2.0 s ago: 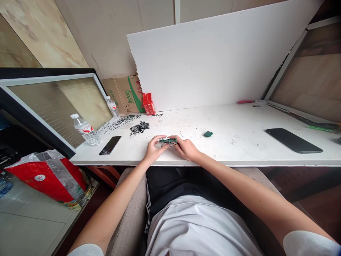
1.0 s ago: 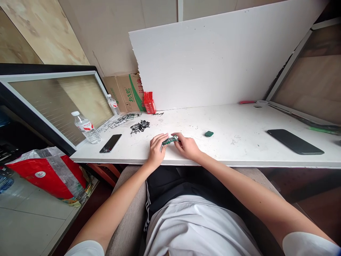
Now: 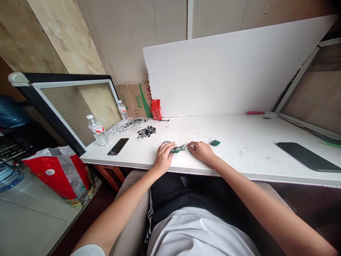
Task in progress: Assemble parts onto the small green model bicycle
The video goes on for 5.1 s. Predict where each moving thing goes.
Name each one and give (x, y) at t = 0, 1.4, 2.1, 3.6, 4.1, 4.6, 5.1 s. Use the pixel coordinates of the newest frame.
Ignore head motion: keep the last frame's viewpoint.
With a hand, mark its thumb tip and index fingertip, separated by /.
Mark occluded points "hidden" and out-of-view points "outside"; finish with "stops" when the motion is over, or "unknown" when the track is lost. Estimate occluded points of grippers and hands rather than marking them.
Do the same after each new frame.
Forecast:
small green model bicycle: (176, 149) (174, 132) (164, 133) (175, 140) (176, 144) (178, 148) (179, 149)
left hand: (172, 152)/(178, 146) (176, 133)/(172, 128) (165, 131)/(163, 128) (178, 138)/(178, 135) (180, 139)/(179, 138) (183, 142)/(182, 142) (186, 143)/(185, 140)
right hand: (189, 146)/(188, 146) (182, 155)/(185, 158) (179, 167)/(182, 167) (182, 139)/(184, 142) stops

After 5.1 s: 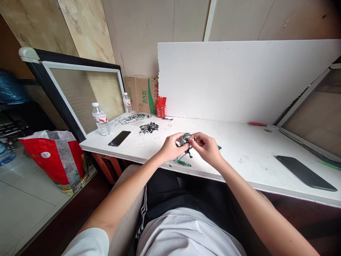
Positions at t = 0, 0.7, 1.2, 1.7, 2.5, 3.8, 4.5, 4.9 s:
small green model bicycle: (184, 149) (184, 149) (184, 149) (184, 149) (184, 152) (182, 153) (175, 152) (172, 151)
left hand: (191, 143)/(190, 140) (191, 144)/(189, 138) (191, 143)/(190, 138) (190, 143)/(191, 139) (187, 136)/(187, 141) (187, 136)/(185, 142) unknown

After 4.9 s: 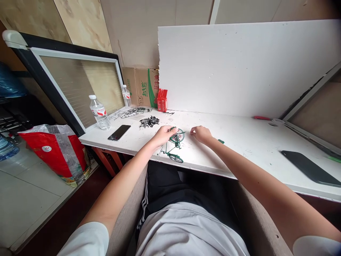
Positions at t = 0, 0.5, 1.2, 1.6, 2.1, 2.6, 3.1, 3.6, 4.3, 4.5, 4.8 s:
small green model bicycle: (174, 146) (174, 147) (177, 151) (178, 152) (178, 154) (179, 155) stops
left hand: (181, 129)/(178, 134) (183, 130)/(180, 135) (185, 133)/(180, 140) (184, 134)/(179, 141) (186, 135)/(180, 142) (186, 136)/(181, 141) (187, 138)/(181, 143) stops
right hand: (193, 133)/(192, 135) (192, 132)/(192, 133) (185, 138)/(184, 139) (184, 140)/(184, 139) (185, 142)/(183, 140) (186, 143)/(183, 142) (186, 144)/(184, 144) (186, 145)/(183, 145) (186, 145)/(183, 145) (187, 146)/(184, 145) (190, 145)/(188, 143)

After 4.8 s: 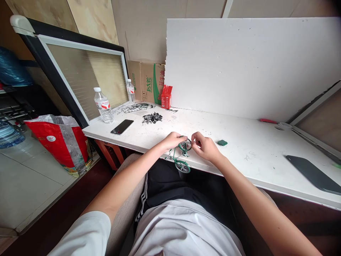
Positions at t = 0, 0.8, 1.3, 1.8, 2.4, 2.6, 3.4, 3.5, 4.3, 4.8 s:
right hand: (193, 143)/(191, 141) (194, 142)/(194, 143) (192, 137)/(192, 139) (196, 132)/(195, 136) (190, 139)/(187, 139) (189, 140)/(187, 141) stops

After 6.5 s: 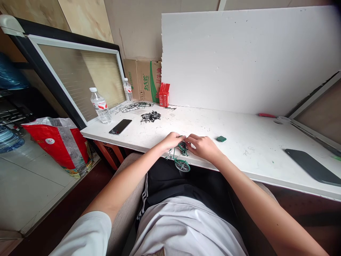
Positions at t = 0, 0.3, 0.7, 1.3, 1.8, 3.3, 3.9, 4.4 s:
right hand: (189, 143)/(185, 141) (190, 143)/(186, 141) (189, 142)/(187, 142) (189, 143)/(187, 142) (191, 142)/(188, 142) (192, 143)/(191, 144) stops

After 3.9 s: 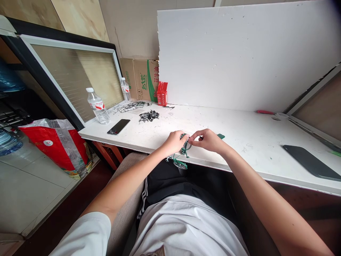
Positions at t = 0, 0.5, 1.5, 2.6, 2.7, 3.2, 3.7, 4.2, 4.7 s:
tiny thin metal screwdriver: hidden hidden (199, 139) (198, 138) (198, 138) (199, 138) (198, 139) (202, 133) (195, 129)
right hand: (190, 142)/(190, 143) (190, 142)/(191, 144) (191, 144)/(190, 144) (190, 142)/(190, 143) (190, 142)/(189, 143) (190, 142)/(189, 143) (191, 140)/(190, 143) (198, 129)/(198, 120) (196, 128)/(193, 128)

